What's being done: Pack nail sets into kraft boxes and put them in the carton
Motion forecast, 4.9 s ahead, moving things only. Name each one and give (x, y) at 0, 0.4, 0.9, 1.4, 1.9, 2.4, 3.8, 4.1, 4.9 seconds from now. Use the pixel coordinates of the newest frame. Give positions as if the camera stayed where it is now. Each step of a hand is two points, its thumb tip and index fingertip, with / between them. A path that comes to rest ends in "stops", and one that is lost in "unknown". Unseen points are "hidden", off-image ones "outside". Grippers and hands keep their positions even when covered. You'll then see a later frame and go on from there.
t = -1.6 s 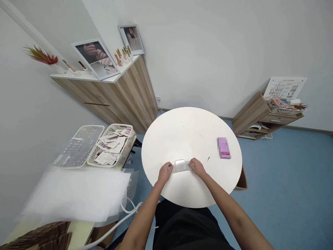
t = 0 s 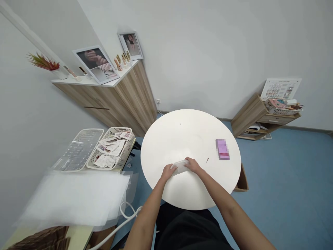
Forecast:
nail set wrapped in white foam: (181, 167) (182, 166) (183, 173) (182, 163) (181, 162) (175, 164) (182, 158) (183, 149) (185, 153)
left hand: (177, 167)/(176, 169) (176, 173)/(179, 162) (180, 179)/(183, 171) (173, 168)/(172, 160) (181, 176)/(184, 165) (170, 173)/(168, 167) unknown
right hand: (186, 165)/(184, 161) (190, 168)/(183, 159) (189, 177)/(185, 169) (190, 164)/(191, 157) (192, 163)/(193, 160) (183, 167)/(182, 158) (185, 162)/(179, 154) (184, 152)/(184, 145) (177, 149)/(178, 144)

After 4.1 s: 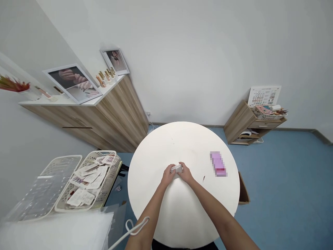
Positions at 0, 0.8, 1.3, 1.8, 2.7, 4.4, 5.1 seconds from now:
kraft mailer box: hidden outside outside outside outside (155, 200) (161, 190)
left hand: (174, 169)/(176, 166) (129, 214)/(126, 205) outside outside unknown
right hand: (179, 173)/(178, 163) (170, 171)/(171, 164) outside outside outside (162, 226)/(162, 230) (172, 188)/(171, 187)

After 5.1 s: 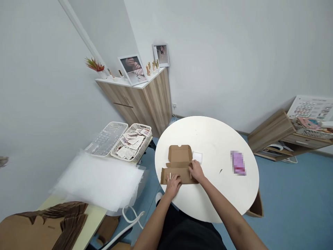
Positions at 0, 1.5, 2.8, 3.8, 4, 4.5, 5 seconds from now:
left hand: (180, 184)/(182, 186) (177, 179)/(179, 163) (183, 181)/(182, 164) (173, 169)/(171, 161) (165, 175)/(166, 177) (168, 169)/(168, 167) (164, 173)/(163, 170)
right hand: (190, 168)/(189, 166) (188, 170)/(187, 169) (195, 168)/(193, 175) (186, 182)/(185, 164) stops

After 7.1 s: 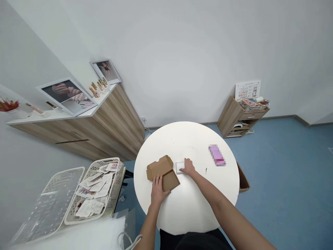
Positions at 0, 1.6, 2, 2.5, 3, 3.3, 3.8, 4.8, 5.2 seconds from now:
nail set wrapped in white foam: (181, 167) (190, 183) (191, 182) (193, 184) (193, 184) (193, 184) hidden hidden hidden
kraft mailer box: (164, 174) (187, 172) (187, 171) (188, 174) (191, 180) (192, 183) (191, 185) (191, 182) (191, 182)
left hand: (168, 190)/(162, 175) (190, 190)/(185, 171) (191, 189)/(186, 173) (176, 166)/(170, 164) (179, 171)/(178, 168) (180, 180)/(182, 175) (183, 200)/(183, 184) (179, 185)/(179, 182) (180, 180)/(179, 183)

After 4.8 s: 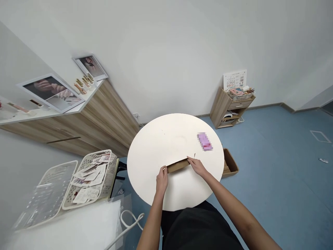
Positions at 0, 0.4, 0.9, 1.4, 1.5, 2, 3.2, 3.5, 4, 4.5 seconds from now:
kraft mailer box: (178, 165) (178, 165) (177, 165) (178, 172) (179, 176) (208, 188) (242, 157) (231, 161) (225, 165) (230, 163)
left hand: (167, 169)/(167, 167) (167, 164)/(167, 168) (168, 173)/(168, 164) (168, 177)/(169, 167) (168, 180)/(171, 171) (196, 191)/(197, 184) (235, 168)/(232, 165) (228, 167)/(226, 165) (226, 167)/(225, 167) (233, 165)/(232, 163)
right hand: (188, 159)/(185, 157) (186, 159)/(184, 159) (189, 166)/(183, 157) (190, 173)/(185, 169) (191, 178)/(187, 175) (221, 194)/(220, 184) (246, 161)/(244, 152) (232, 163)/(231, 156) (228, 167)/(227, 161) (235, 165)/(232, 163)

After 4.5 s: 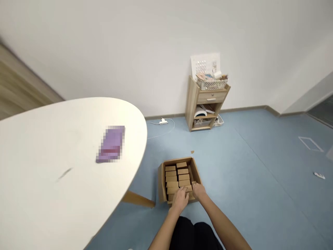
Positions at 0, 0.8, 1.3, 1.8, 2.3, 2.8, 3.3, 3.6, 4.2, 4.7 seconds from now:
right hand: (194, 192)/(192, 188) outside unknown

